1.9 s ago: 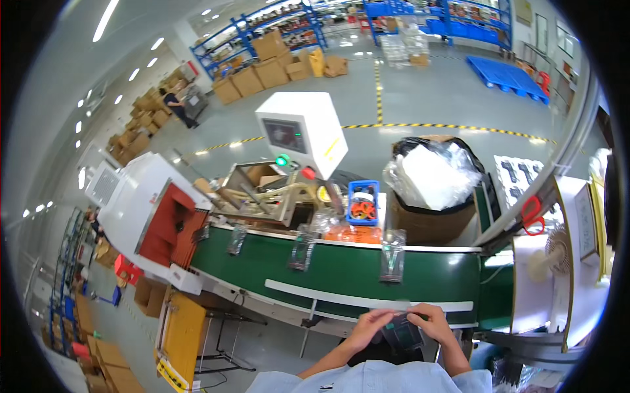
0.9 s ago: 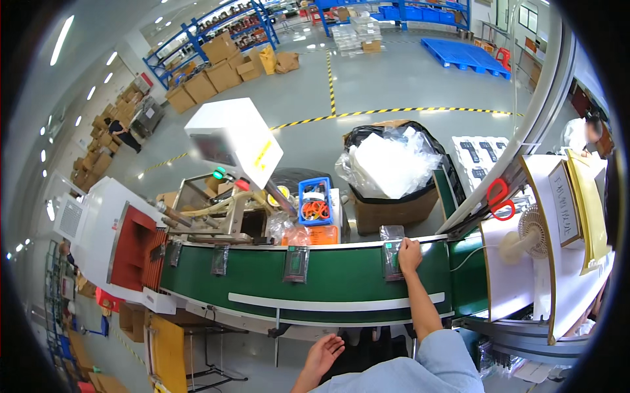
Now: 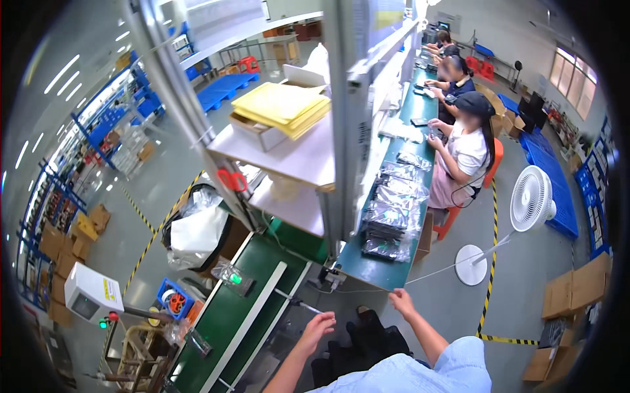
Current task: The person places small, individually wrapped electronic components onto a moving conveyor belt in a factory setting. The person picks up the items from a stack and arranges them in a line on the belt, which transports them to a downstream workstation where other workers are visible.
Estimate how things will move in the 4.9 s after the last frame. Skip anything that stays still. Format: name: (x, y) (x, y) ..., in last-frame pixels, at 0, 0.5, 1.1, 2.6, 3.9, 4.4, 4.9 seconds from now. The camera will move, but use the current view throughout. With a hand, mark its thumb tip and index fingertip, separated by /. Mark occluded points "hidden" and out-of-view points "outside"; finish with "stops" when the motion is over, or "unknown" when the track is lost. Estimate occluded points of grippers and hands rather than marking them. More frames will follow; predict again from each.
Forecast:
small stack of bagged components: (386, 246) (376, 256) (391, 275) (264, 373) (241, 367) (221, 373) (193, 379)
bagged black component: hidden hidden hidden hidden (224, 290) (162, 344) (162, 344)
left hand: (331, 321)/(333, 316) (370, 251)/(355, 249) (380, 285)/(376, 283) (282, 379)/(275, 374) (258, 373)/(257, 365) (246, 374)/(245, 370) (209, 381)/(210, 374)
right hand: (389, 295)/(392, 291) (387, 262)/(387, 263) (406, 263)/(406, 262) (240, 348)/(232, 338) (229, 276)/(233, 275) (220, 350)/(223, 351) (227, 349)/(232, 349)

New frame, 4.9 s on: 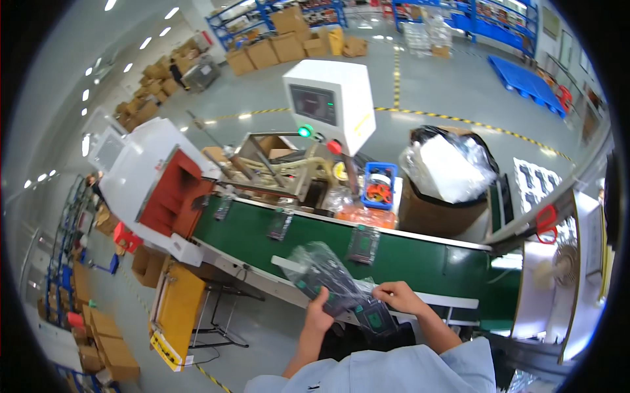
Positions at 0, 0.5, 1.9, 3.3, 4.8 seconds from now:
small stack of bagged components: (323, 280) (325, 290) (364, 306) (360, 303) hidden
bagged black component: (374, 314) (448, 259) (358, 238) stops
bagged black component: hidden hidden hidden (441, 254) (354, 241)
left hand: (323, 287)/(332, 281) (316, 298)/(329, 290) (355, 314)/(361, 311) (357, 305)/(370, 299) (372, 324)/(375, 321)
right hand: (377, 295)/(377, 297) (461, 245)/(460, 247) (389, 275)/(387, 268) (451, 241)/(453, 243) (418, 293)/(419, 291)

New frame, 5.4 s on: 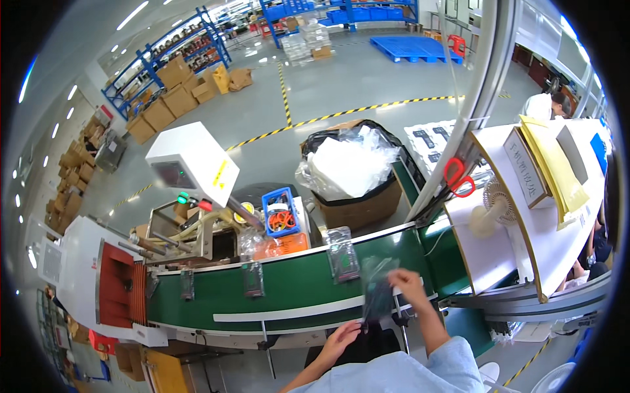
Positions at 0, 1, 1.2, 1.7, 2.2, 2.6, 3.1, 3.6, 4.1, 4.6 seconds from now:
bagged black component: (377, 288) (371, 248) (362, 250) (263, 279) stops
thick stack of bagged components: hidden hidden hidden hidden (503, 317) (498, 313) (498, 314) (501, 332) (473, 372) (388, 377)
left hand: (354, 333)/(357, 325) (414, 387)/(426, 378) outside outside (491, 308)/(485, 301) (493, 295)/(488, 295) (497, 300)/(489, 296) (497, 323)/(488, 307) (470, 374)/(468, 358) (363, 392)/(375, 381)
right hand: (392, 278)/(389, 278) (377, 232)/(378, 231) (372, 232)/(375, 230) (379, 282)/(381, 285) (493, 346)/(489, 342) (500, 320)/(490, 315) (500, 321)/(493, 315) (500, 343)/(497, 334) (475, 372)/(464, 361) (439, 331)/(444, 323)

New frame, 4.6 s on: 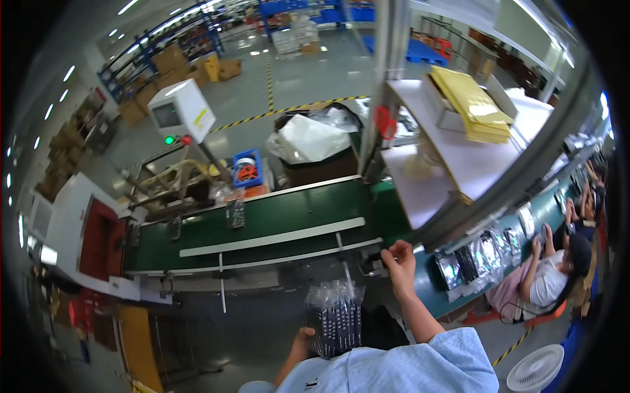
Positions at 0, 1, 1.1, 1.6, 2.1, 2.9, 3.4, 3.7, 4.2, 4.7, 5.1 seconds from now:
thick stack of bagged components: (335, 317) (234, 290) (228, 280) (218, 266) (225, 267) (204, 244) (211, 251) (219, 246) (236, 246) (225, 240) (205, 235)
bagged black component: hidden (236, 283) (241, 273) (294, 194) (256, 198) (147, 198) stops
bagged black component: hidden hidden hidden hidden hidden (236, 225) (318, 191) (310, 186) (201, 188) stops
bagged black component: hidden hidden hidden hidden hidden hidden hidden hidden hidden (217, 210) (319, 185)
left hand: (310, 333)/(324, 326) (230, 296)/(244, 281) (226, 292)/(238, 277) (215, 278)/(224, 261) (220, 280)/(230, 265) (197, 266)/(206, 248) (199, 267)/(211, 250) (208, 266)/(220, 249) (235, 270)/(246, 264) (221, 257)/(232, 249) (194, 251)/(206, 238)
right hand: (378, 261)/(383, 254) (280, 278)/(278, 275) (284, 266)/(284, 265) (312, 189)/(314, 191) (269, 202)/(277, 200) (270, 228)/(271, 231) (333, 187)/(336, 189) (321, 187)/(327, 186) (251, 222)/(254, 224) (254, 220)/(255, 220) (340, 182)/(341, 185)

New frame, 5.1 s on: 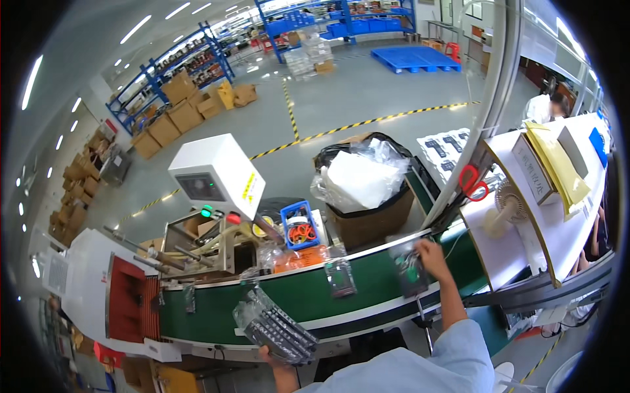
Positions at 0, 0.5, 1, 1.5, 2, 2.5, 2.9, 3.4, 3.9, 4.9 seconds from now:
thick stack of bagged components: (276, 329) (294, 330) (298, 332) (306, 334) (294, 335) (282, 324) (277, 338) (292, 336) (295, 339) (323, 347)
bagged black component: (408, 266) (401, 253) (387, 255) (358, 278) stops
bagged black component: hidden hidden hidden hidden (311, 349) (344, 322) (444, 242) (407, 249) (383, 257) (369, 272)
left hand: (262, 345)/(272, 325) (281, 346)/(288, 326) (291, 352)/(297, 335) (308, 350)/(316, 338) (296, 349)/(303, 335) (276, 347)/(281, 327) (261, 350)/(274, 328) (282, 353)/(290, 334) (290, 356)/(296, 341) (304, 360)/(313, 352)
right hand: (418, 248)/(417, 250) (407, 237)/(407, 240) (386, 242)/(388, 242) (319, 315)/(320, 315) (329, 321)/(329, 320) (364, 289)/(364, 290) (448, 220)/(448, 222) (413, 234)/(414, 235) (379, 247)/(387, 247) (316, 316)/(309, 308)

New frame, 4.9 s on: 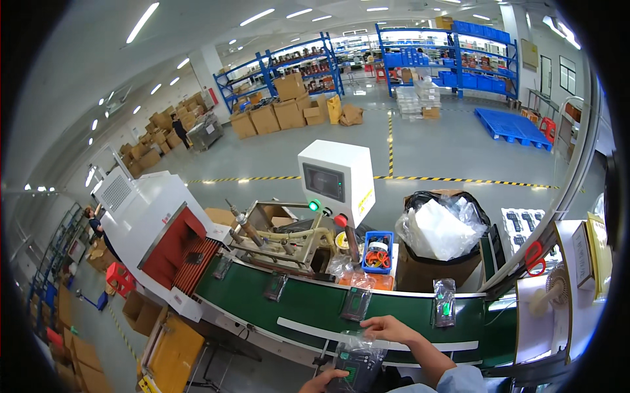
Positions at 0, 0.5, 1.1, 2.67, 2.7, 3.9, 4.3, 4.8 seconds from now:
thick stack of bagged components: (356, 364) (366, 352) (361, 346) (366, 352) (366, 351) (358, 354) (352, 348) (354, 322)
bagged black component: hidden hidden (494, 292) (435, 287) stops
left hand: (333, 369)/(343, 365) (352, 362)/(361, 360) (348, 350)/(364, 340) (357, 358)/(368, 355) (357, 358)/(368, 355) (348, 358)/(360, 354) (344, 355)/(355, 350) (347, 325)/(361, 320)
right hand: (369, 332)/(365, 324) (395, 340)/(391, 338) (497, 287)/(495, 287) (390, 327)/(387, 330) (391, 325)/(388, 328) (394, 324)/(393, 320) (385, 342)/(381, 339) (408, 333)/(404, 331)

